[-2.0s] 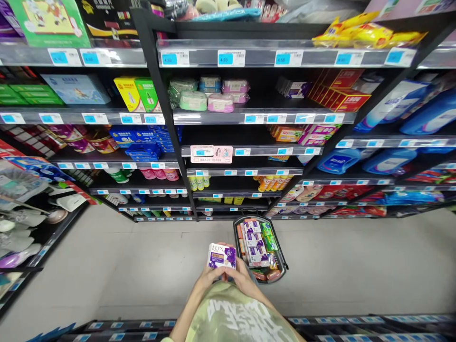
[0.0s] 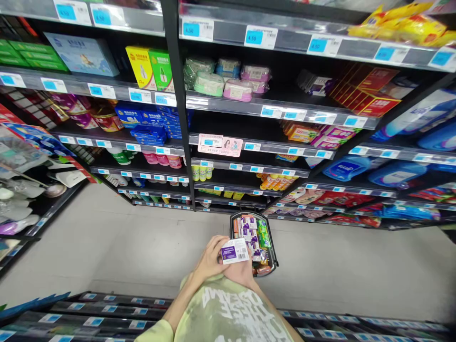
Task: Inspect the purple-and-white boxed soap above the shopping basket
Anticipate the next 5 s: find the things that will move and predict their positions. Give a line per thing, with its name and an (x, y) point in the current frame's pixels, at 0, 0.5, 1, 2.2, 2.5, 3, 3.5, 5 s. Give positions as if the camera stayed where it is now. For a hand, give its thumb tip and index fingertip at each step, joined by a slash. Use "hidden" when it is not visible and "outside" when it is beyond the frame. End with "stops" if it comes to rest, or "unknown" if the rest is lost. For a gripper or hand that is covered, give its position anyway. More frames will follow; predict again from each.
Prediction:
purple-and-white Lux soap box: (234, 252) (233, 252) (232, 251) (220, 255) (219, 254) stops
left hand: (226, 260)/(230, 240) (224, 262)/(227, 241) (222, 261)/(226, 241) (226, 268)/(222, 243) (227, 269)/(221, 242) (226, 268)/(220, 242) (226, 268)/(220, 242) (223, 270)/(216, 243)
right hand: (242, 245)/(233, 246) (241, 244)/(229, 245) (239, 244)/(228, 244) (227, 242)/(220, 245) stops

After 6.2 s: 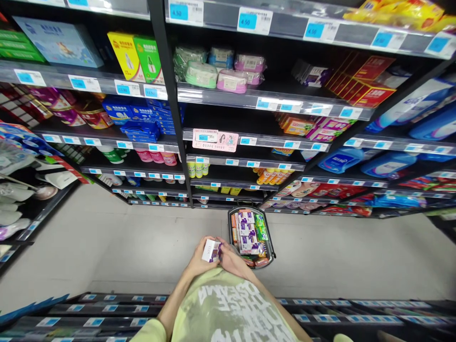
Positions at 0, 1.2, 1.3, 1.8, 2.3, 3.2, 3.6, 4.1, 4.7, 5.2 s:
purple-and-white Lux soap box: (212, 251) (232, 251) (232, 251) (231, 251) (220, 247) stops
right hand: (221, 246)/(219, 239) (242, 241)/(224, 238) (242, 241)/(224, 239) (241, 241)/(222, 239) (226, 241)/(219, 238) (229, 235)/(224, 238) stops

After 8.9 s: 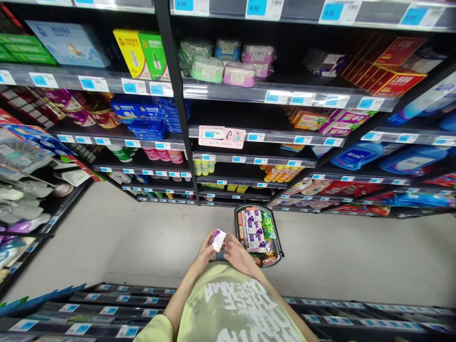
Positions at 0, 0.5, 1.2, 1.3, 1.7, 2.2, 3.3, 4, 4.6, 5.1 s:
purple-and-white Lux soap box: (218, 240) (200, 235) (200, 236) (200, 235) (200, 235) (207, 234) (212, 238) stops
left hand: (213, 246)/(217, 230) (188, 235)/(204, 225) (187, 235)/(204, 226) (186, 235)/(204, 226) (186, 235)/(204, 226) (202, 240)/(206, 225) (219, 249)/(206, 225) stops

